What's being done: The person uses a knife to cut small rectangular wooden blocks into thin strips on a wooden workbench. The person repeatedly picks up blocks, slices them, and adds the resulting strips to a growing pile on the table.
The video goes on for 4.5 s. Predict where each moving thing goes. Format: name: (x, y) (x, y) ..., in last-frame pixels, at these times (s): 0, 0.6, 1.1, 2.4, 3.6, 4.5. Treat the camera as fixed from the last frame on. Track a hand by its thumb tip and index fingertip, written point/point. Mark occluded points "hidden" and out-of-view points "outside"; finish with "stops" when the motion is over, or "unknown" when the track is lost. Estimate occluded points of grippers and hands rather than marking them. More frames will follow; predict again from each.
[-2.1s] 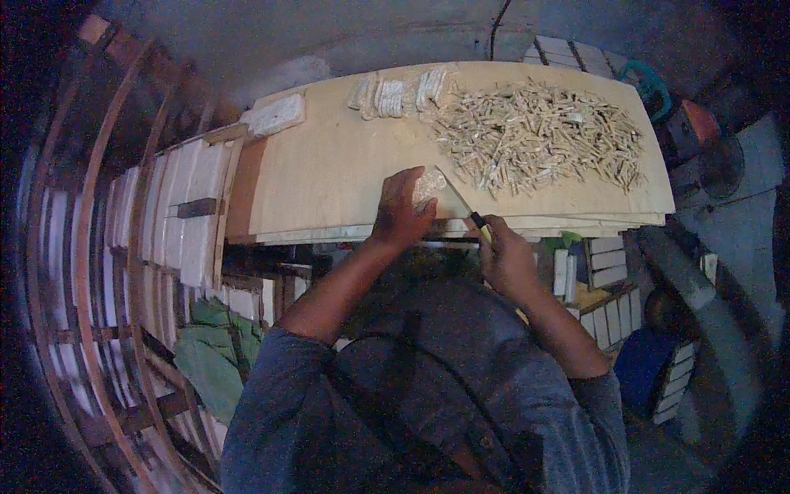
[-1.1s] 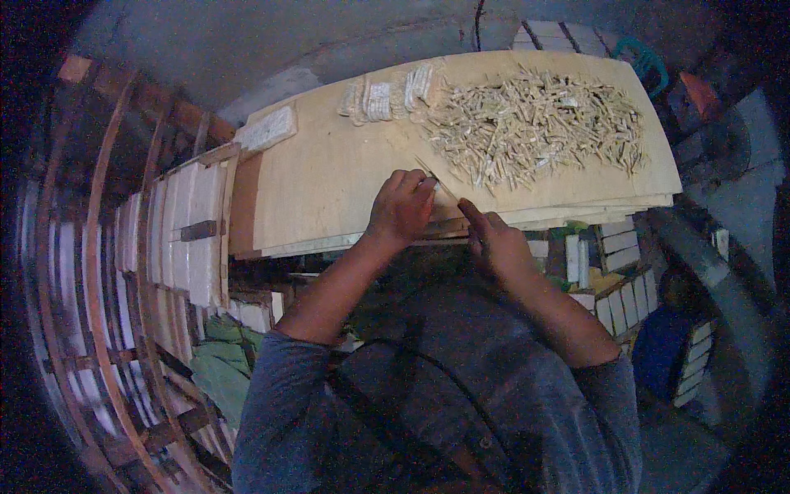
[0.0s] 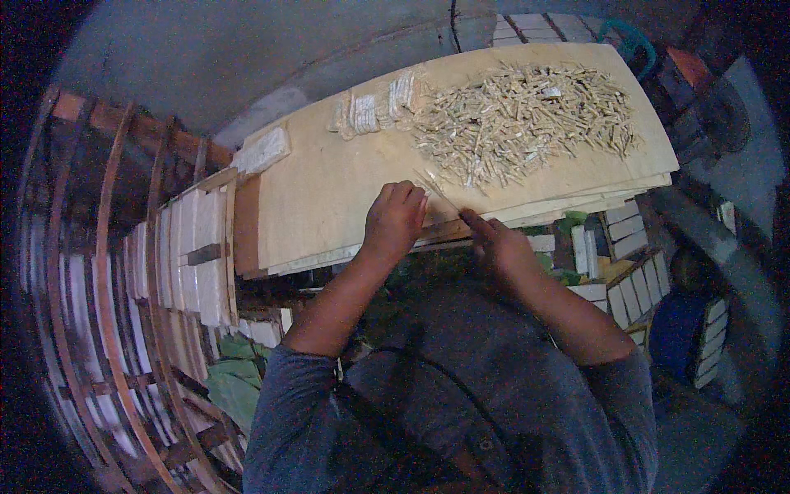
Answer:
knife with black and yellow handle: (451, 204) (423, 193) (419, 192) (435, 204) (434, 203) (425, 207)
small pale wooden block: (422, 194) hidden hidden (411, 205) hidden hidden
left hand: (422, 205)/(422, 194) (420, 208)/(420, 196) (418, 209)/(418, 200) (412, 215)/(407, 194) (414, 216)/(414, 204) (410, 222)/(409, 211)
right hand: (477, 245)/(465, 212) (458, 241)/(442, 200) (455, 242)/(438, 203) (468, 244)/(453, 211) (463, 244)/(447, 211) (458, 249)/(439, 216)

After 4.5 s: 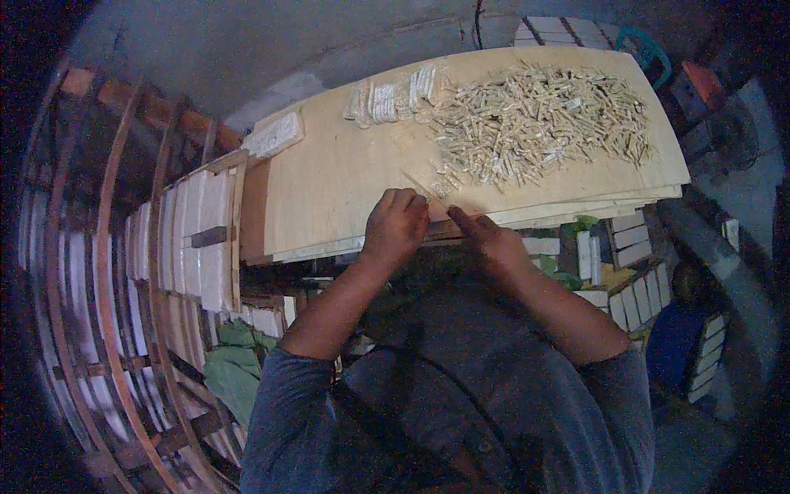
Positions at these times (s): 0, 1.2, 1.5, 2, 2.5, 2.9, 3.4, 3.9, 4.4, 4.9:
knife with black and yellow handle: (439, 201) (446, 220) (475, 191) (428, 205) (437, 205) (450, 218) (453, 216) (449, 225) (435, 211) (435, 211)
right hand: (471, 246)/(453, 211) (473, 262)/(456, 227) (496, 230)/(487, 199) (465, 247)/(445, 212) (469, 250)/(454, 211) (482, 261)/(465, 224) (486, 271)/(470, 229) (485, 269)/(469, 232) (473, 254)/(452, 217) (474, 253)/(451, 218)

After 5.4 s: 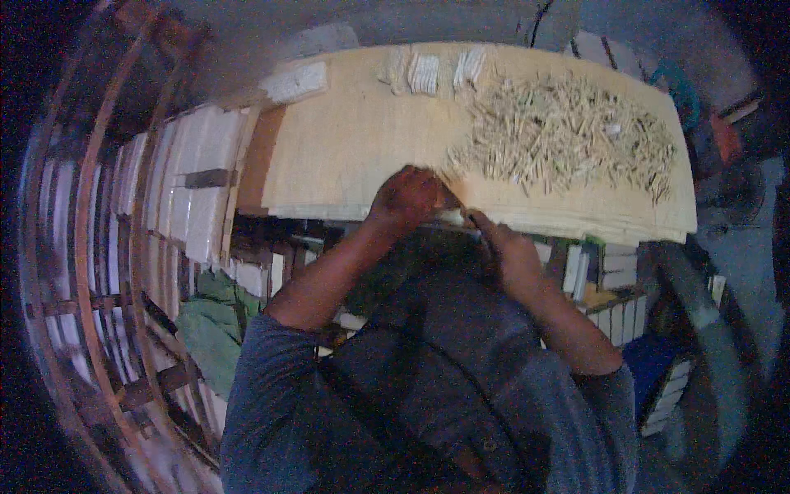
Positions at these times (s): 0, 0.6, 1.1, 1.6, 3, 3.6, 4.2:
knife with black and yellow handle: (459, 203) (573, 195) (598, 232) (512, 200) (462, 192) (470, 188) (445, 171)
small whitish wooden block: (469, 69) (469, 69) (481, 66) (411, 168) (422, 180) (433, 174) (440, 174)
left hand: (429, 205)/(434, 191) (468, 131)/(457, 111) (479, 81)/(459, 59) (408, 181)/(398, 150) (418, 200)/(407, 169) (435, 192)/(424, 157) (435, 186)/(440, 172)
right hand: (488, 250)/(477, 212) (576, 240)/(584, 212) (595, 272)/(605, 250) (531, 240)/(531, 209) (482, 233)/(477, 205) (491, 233)/(486, 200) (471, 219)/(464, 185)

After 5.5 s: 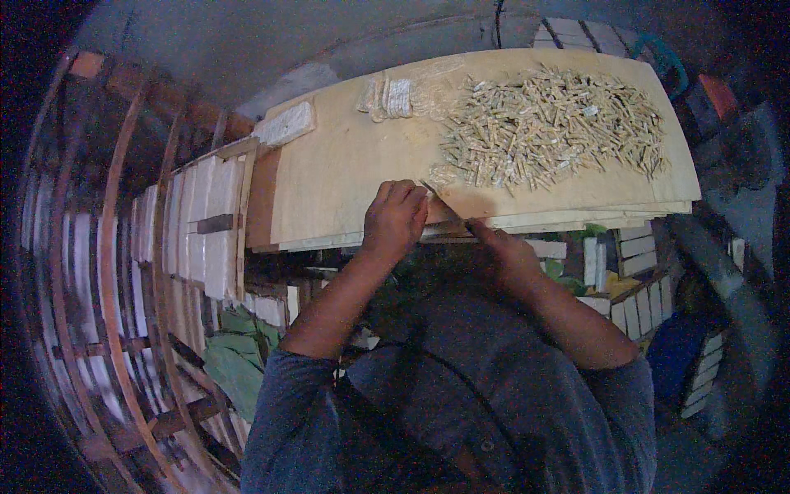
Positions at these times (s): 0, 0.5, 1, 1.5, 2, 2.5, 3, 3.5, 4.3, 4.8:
knife with black and yellow handle: (454, 214) (453, 213) (448, 213) (444, 212) (439, 215) (432, 208) (431, 210) (427, 210) (550, 175) (616, 228)
small whitish wooden block: (427, 196) hidden hidden hidden hidden hidden hidden hidden (401, 205) (401, 205)
left hand: (423, 203)/(423, 194) (422, 204)/(421, 196) (420, 207)/(420, 198) (417, 211)/(418, 200) (418, 210)/(417, 201) (416, 211)/(416, 202) (415, 213)/(414, 204) (412, 215)/(412, 205) (440, 183)/(428, 136) (540, 108)/(540, 85)
right hand: (479, 255)/(468, 219) (481, 259)/(468, 222) (474, 257)/(461, 220) (469, 255)/(459, 219) (467, 255)/(455, 217) (462, 250)/(449, 217) (462, 254)/(449, 222) (460, 257)/(447, 224) (565, 220)/(569, 188) (614, 271)/(627, 245)

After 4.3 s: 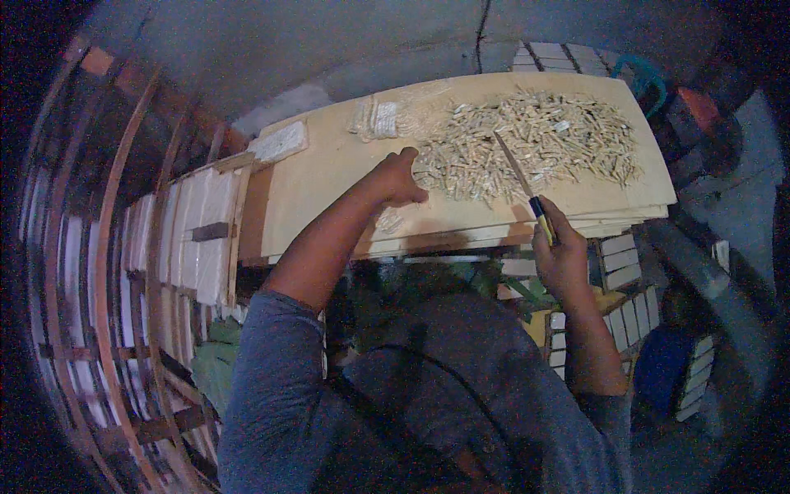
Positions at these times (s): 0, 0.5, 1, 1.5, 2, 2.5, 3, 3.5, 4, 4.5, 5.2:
knife with black and yellow handle: (525, 186) (591, 234) (600, 256) (559, 230) (452, 222) (445, 221) (417, 205) (443, 228) (442, 231) (440, 232) (427, 218)
small whitish wooden block: (390, 220) (390, 220) (390, 220) (390, 220) (390, 220) (405, 204) (407, 202) (412, 209) (413, 209) (412, 210) (410, 215)
left hand: (424, 199)/(413, 156) (517, 127)/(517, 105) (581, 92)/(562, 71) (358, 179)/(346, 182) (397, 217)/(381, 184) (411, 222)/(399, 189) (409, 218)/(410, 206) (409, 219)/(409, 206) (407, 218)/(409, 208) (407, 219)/(408, 210) (403, 223)/(405, 213)
right hand: (540, 228)/(543, 198) (592, 274)/(603, 249) (597, 297)/(608, 273) (570, 272)/(575, 245) (479, 249)/(473, 225) (465, 249)/(461, 223) (444, 239)/(434, 210) (468, 263)/(458, 231) (465, 269)/(459, 237) (467, 272)/(456, 240) (453, 264)/(445, 230)

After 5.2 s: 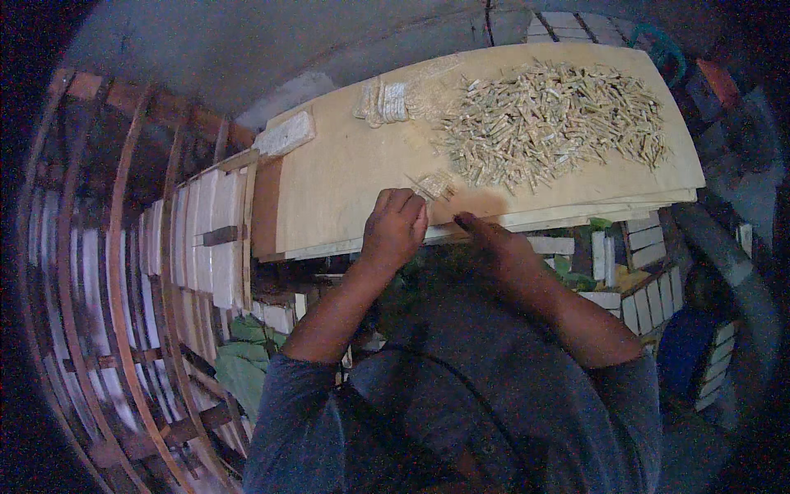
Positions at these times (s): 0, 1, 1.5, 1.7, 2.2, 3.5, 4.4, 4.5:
knife with black and yellow handle: (444, 207) (451, 217) (457, 225) (468, 199) (430, 208) (424, 206) (481, 184) (511, 176)
left hand: (419, 213)/(421, 203) (415, 219)/(417, 208) (416, 219)/(417, 208) (416, 212)/(412, 199) (415, 198)/(417, 207) (420, 204)/(422, 213) (425, 191)/(419, 193) (435, 182)/(428, 181)
right hand: (474, 256)/(464, 219) (479, 262)/(466, 224) (493, 271)/(480, 233) (494, 241)/(487, 203) (463, 243)/(449, 213) (456, 242)/(443, 211) (507, 226)/(502, 194) (528, 218)/(528, 185)

